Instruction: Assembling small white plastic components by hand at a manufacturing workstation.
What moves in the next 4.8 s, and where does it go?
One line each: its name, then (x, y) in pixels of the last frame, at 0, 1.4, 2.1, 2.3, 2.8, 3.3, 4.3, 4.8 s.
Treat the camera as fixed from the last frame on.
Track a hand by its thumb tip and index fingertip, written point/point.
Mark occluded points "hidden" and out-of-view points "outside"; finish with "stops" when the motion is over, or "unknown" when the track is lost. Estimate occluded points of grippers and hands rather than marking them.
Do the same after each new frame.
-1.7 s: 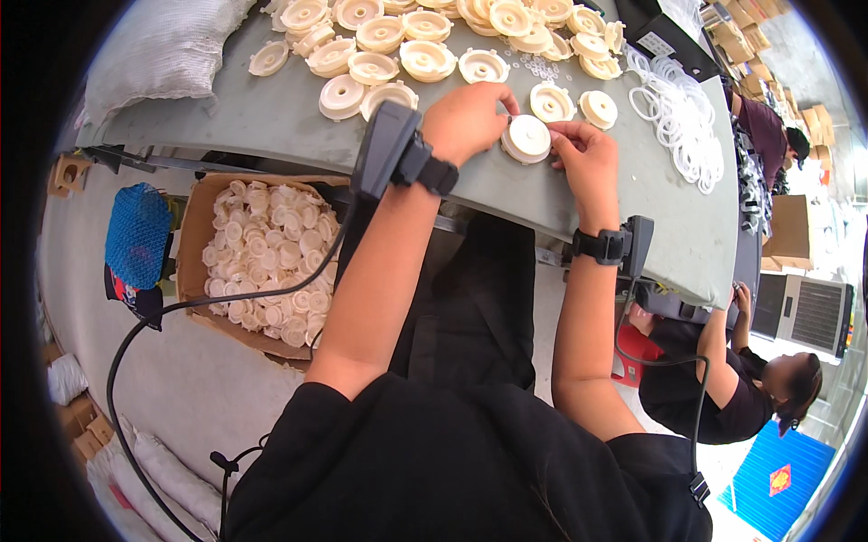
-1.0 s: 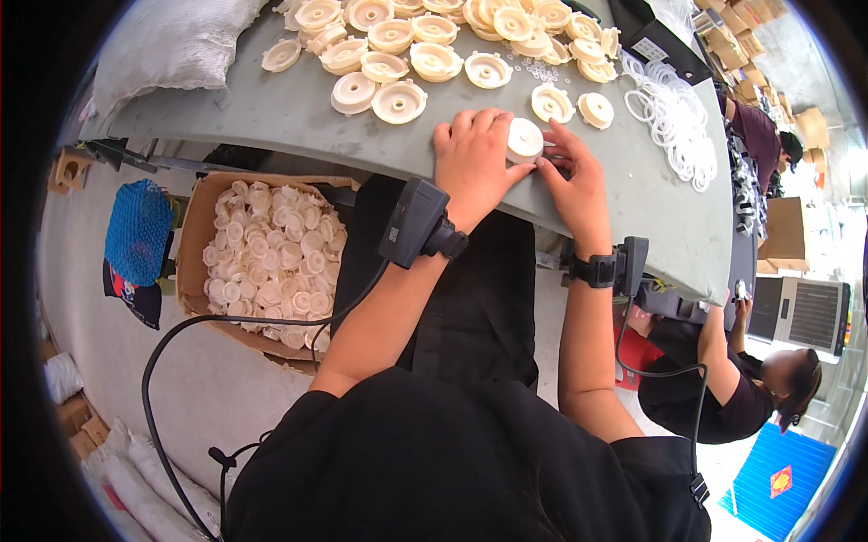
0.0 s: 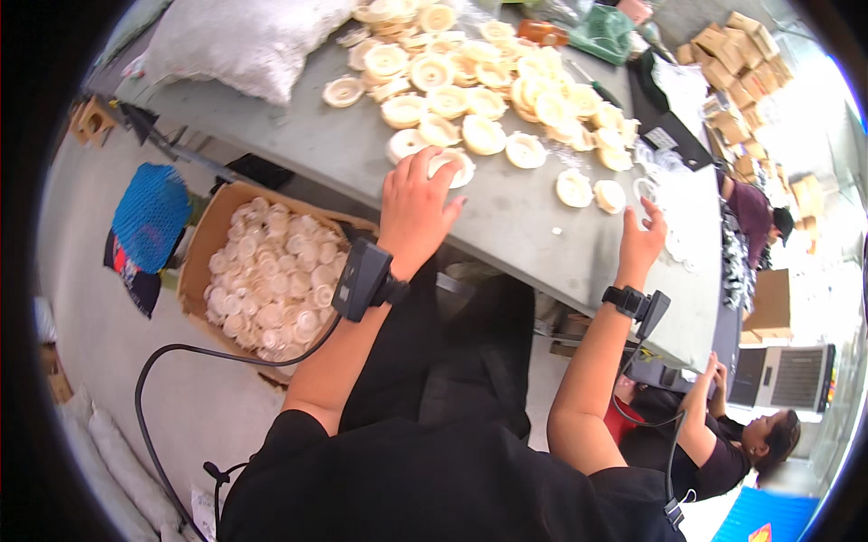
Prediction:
cream plastic cap: (453, 167) hidden (534, 222) stops
left hand: (454, 195)/(452, 169) (588, 203)/(590, 162) (594, 179)/(602, 183) (599, 162)/(603, 175) (590, 155)/(587, 144) (346, 350)/(343, 358) (365, 306)/(360, 300) (437, 216)/(436, 223)
right hand: (627, 209)/(640, 198) (621, 191)/(620, 180) (628, 211)/(635, 196) (632, 211)/(637, 197) (633, 177)/(635, 178) (502, 423)/(499, 416) (515, 408)/(519, 399) (580, 355)/(568, 344)

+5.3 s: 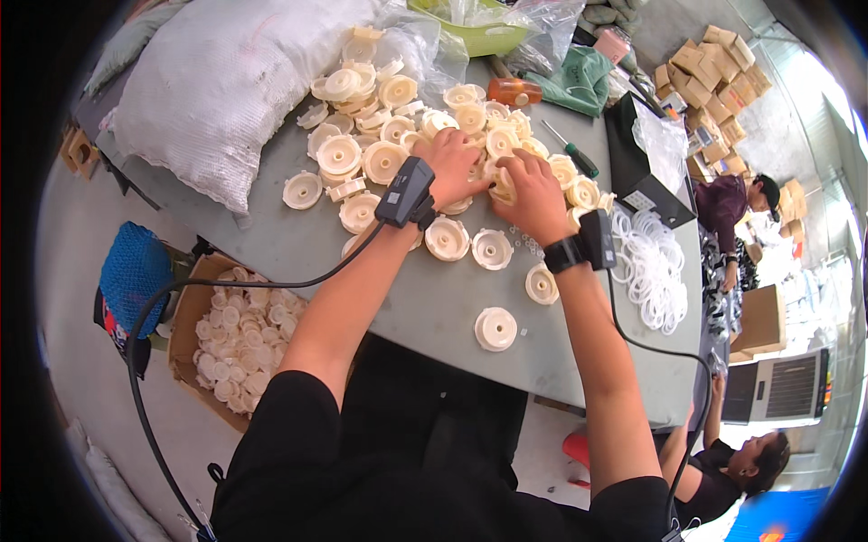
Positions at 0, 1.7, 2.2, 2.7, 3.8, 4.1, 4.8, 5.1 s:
handful of cream plastic caps: (439, 130) (428, 117) (429, 122) (457, 146) (432, 136) stops
cluster of cream plastic caps: (506, 179) (554, 166) stops
left hand: (478, 185)/(472, 158) (404, 105)/(414, 116) (405, 105)/(414, 119) (461, 153)/(454, 150) (498, 342)/(497, 300) (464, 335)/(456, 281) (305, 389)/(293, 380) (309, 389)/(298, 382)
right hand: (501, 199)/(504, 164) (447, 136)/(457, 124) (470, 166)/(465, 155) (500, 204)/(493, 194) (532, 195)/(525, 187) (549, 220)/(539, 207) (571, 220)/(568, 232) (595, 238)/(591, 227)

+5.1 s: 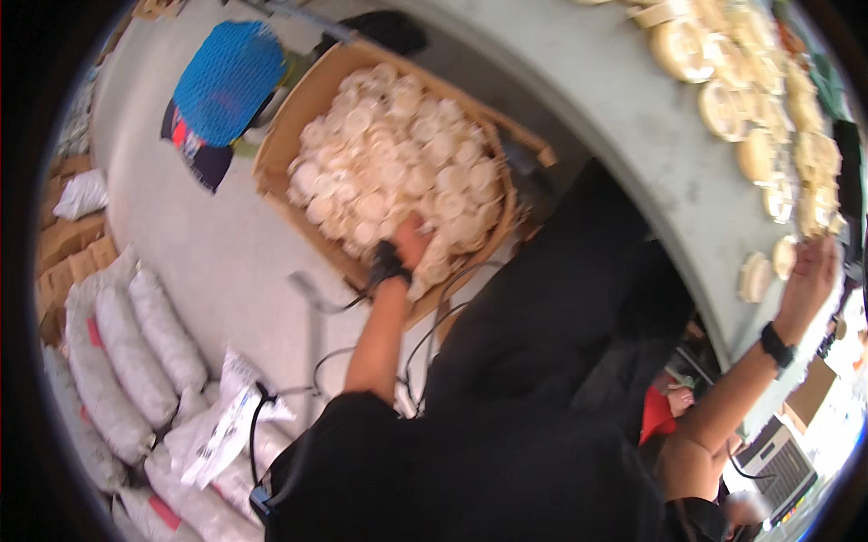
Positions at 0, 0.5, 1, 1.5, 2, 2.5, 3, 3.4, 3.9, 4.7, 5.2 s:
left hand: (432, 231)/(421, 219) (727, 93)/(752, 68) (781, 203)/(806, 182) (793, 209)/(797, 196) (811, 245)/(811, 232) (826, 227)/(815, 240) (831, 230)/(813, 241) (825, 228)/(811, 231) (835, 229)/(817, 235) (830, 230)/(809, 235) (832, 222)/(817, 233)
right hand: (825, 247)/(823, 231) (808, 237)/(805, 223) (824, 260)/(821, 241) (828, 268)/(824, 253) (823, 256)/(817, 241) (826, 264)/(823, 246) (821, 264)/(821, 252) (816, 266)/(828, 265) (816, 264)/(829, 260) (820, 271)/(832, 271) (808, 265)/(821, 265)

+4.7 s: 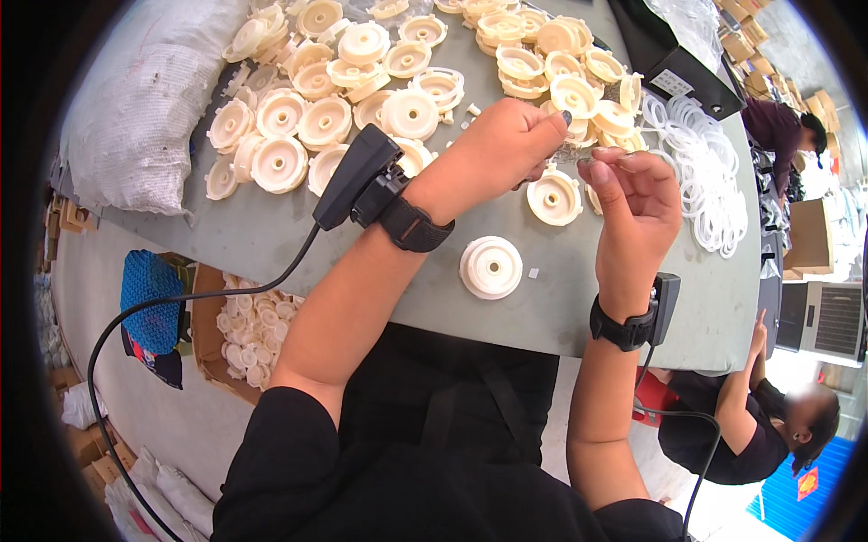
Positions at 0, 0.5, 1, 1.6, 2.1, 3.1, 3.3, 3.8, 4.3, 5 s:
tangle of small metal springs: (572, 152) (561, 142) (564, 142) (572, 150) (582, 149) (583, 148) (589, 158) (574, 169) (595, 172) (582, 166)
small white plastic pin: hidden hidden (594, 149) (606, 161) (615, 156) (624, 157) (634, 159) (639, 164) (651, 165) (639, 158)
left hand: (568, 119)/(538, 159) (560, 108)/(534, 148) (562, 113)/(533, 154) (568, 126)/(543, 161) (574, 128)/(538, 167) (595, 138)/(594, 122) (586, 153)/(591, 145) (581, 133)/(586, 169) (594, 163)/(601, 164) (581, 182)/(585, 171)
right hand: (594, 175)/(616, 156) (575, 186)/(575, 172) (569, 182)/(589, 161) (579, 176)/(596, 165) (593, 174)/(610, 165) (596, 172)/(616, 162) (611, 171)/(631, 163) (602, 178)/(629, 173) (621, 187)/(648, 175) (612, 183)/(626, 163)

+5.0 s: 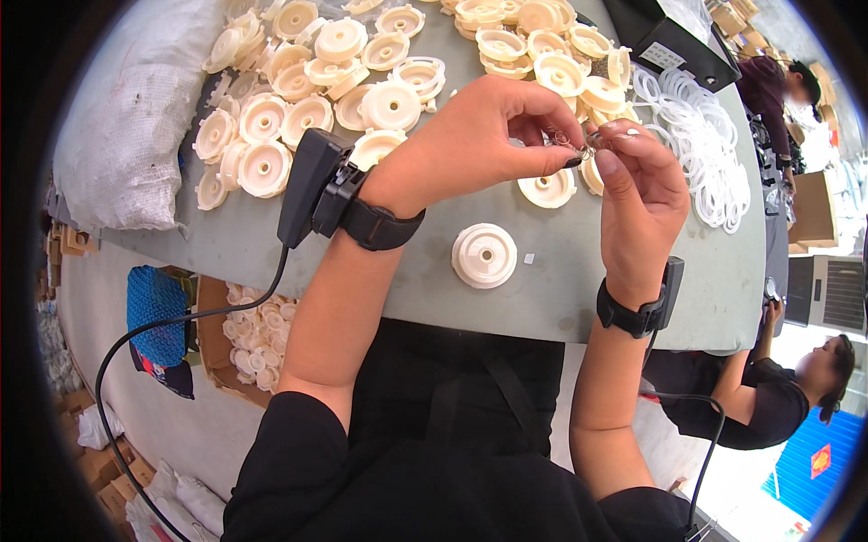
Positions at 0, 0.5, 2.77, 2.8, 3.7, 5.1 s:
tangle of small metal springs: (571, 145) (579, 158) (574, 212) (577, 214) hidden hidden
small white plastic pin: (631, 133) (630, 145) (632, 149) (631, 149) (608, 146) (634, 139)
left hand: (571, 162)/(575, 150) (578, 151)/(584, 155) (579, 178)/(579, 185) (580, 188)/(578, 193) (584, 155)/(584, 133) (497, 274)/(490, 207)
right hand: (604, 160)/(617, 139) (618, 163)/(634, 135) (597, 163)/(605, 152) (600, 161)/(609, 149) (624, 129)/(595, 125) (651, 163)/(633, 130)

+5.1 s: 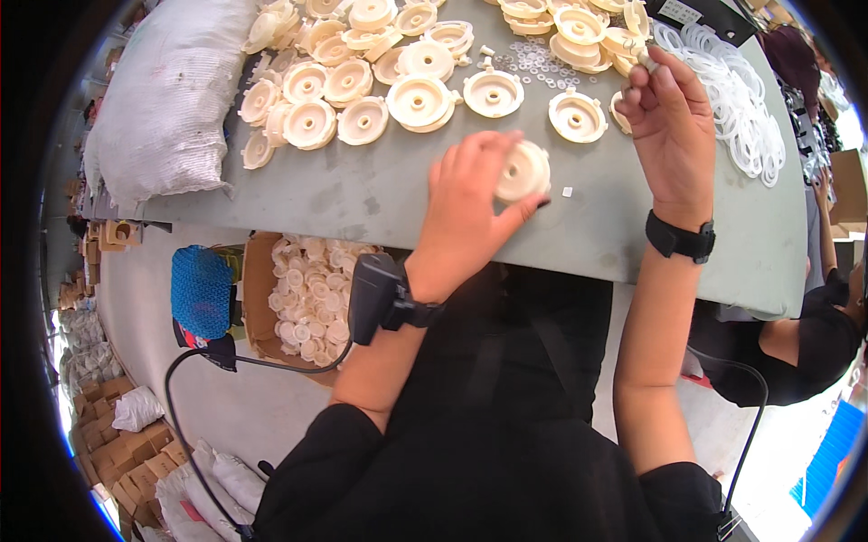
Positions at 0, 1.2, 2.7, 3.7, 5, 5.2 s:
cream plastic cap: (521, 172) (524, 214) (333, 251) (341, 257) (312, 297) (319, 279)
small white plastic pin: (648, 62) hidden (437, 207) (395, 226) hidden hidden
left hand: (535, 206)/(525, 141) (541, 231)/(525, 178) (376, 241)/(401, 173) (368, 238)/(350, 179) (310, 298)/(320, 278) (366, 285)/(336, 258)
right hand: (668, 84)/(646, 56) (537, 215)/(545, 198) (444, 215)/(446, 194) (413, 247)/(410, 224) (556, 174)/(548, 167) (568, 176)/(558, 168)

